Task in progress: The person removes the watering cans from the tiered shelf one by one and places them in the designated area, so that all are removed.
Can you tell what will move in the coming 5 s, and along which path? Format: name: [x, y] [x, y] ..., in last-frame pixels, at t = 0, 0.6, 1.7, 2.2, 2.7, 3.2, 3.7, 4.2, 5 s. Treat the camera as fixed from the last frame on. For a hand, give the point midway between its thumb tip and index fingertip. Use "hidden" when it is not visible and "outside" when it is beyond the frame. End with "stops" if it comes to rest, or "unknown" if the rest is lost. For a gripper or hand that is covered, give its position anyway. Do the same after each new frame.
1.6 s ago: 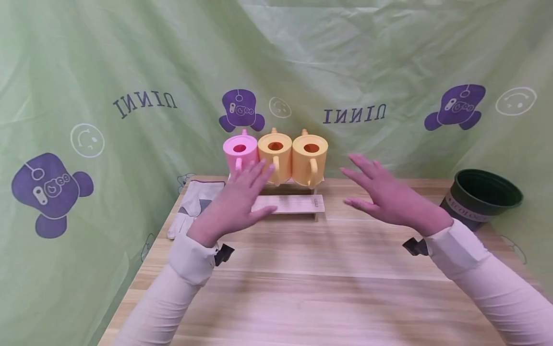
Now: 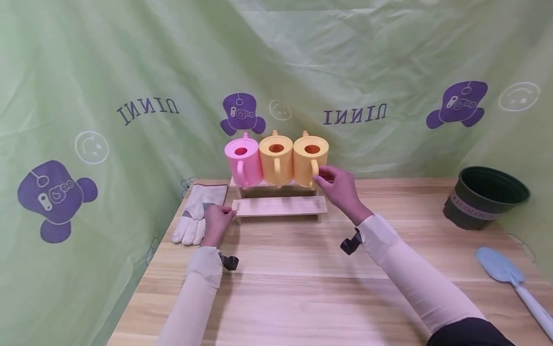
yellow watering can: [310, 161] [312, 159] [349, 169] [342, 182] [340, 187] stops
right hand: [314, 174] [317, 174] [353, 187] [348, 198] [346, 202] [345, 204] [331, 160] [276, 171] [274, 172]

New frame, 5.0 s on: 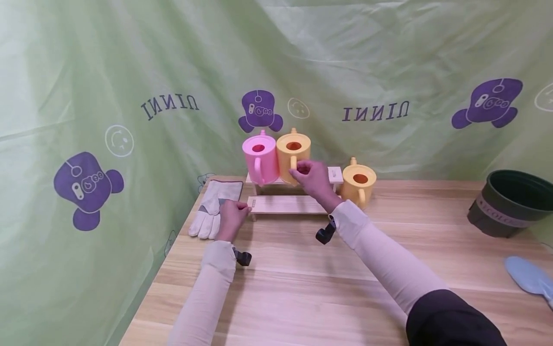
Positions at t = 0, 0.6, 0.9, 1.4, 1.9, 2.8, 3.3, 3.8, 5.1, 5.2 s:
yellow watering can: [293, 157] [310, 145] [330, 145] [369, 140] [396, 147] [397, 177] [392, 188] stops
right hand: [291, 170] [312, 161] [334, 160] [371, 157] [400, 162] [404, 192] [400, 202] [399, 203] [255, 171] [253, 172]

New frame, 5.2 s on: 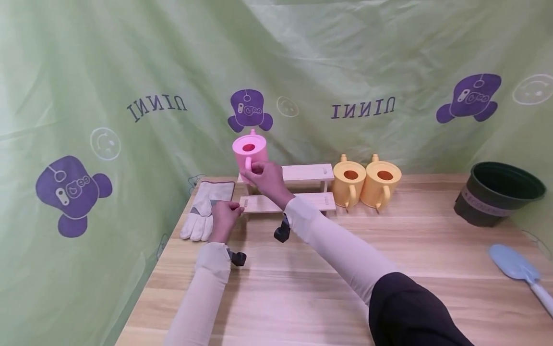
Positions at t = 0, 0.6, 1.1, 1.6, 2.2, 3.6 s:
pink watering can: [251, 157] [250, 157] [259, 153] [309, 148] [367, 143] [426, 156]
right hand: [243, 171] [245, 172] [260, 165] [311, 162] [371, 156] [438, 169]

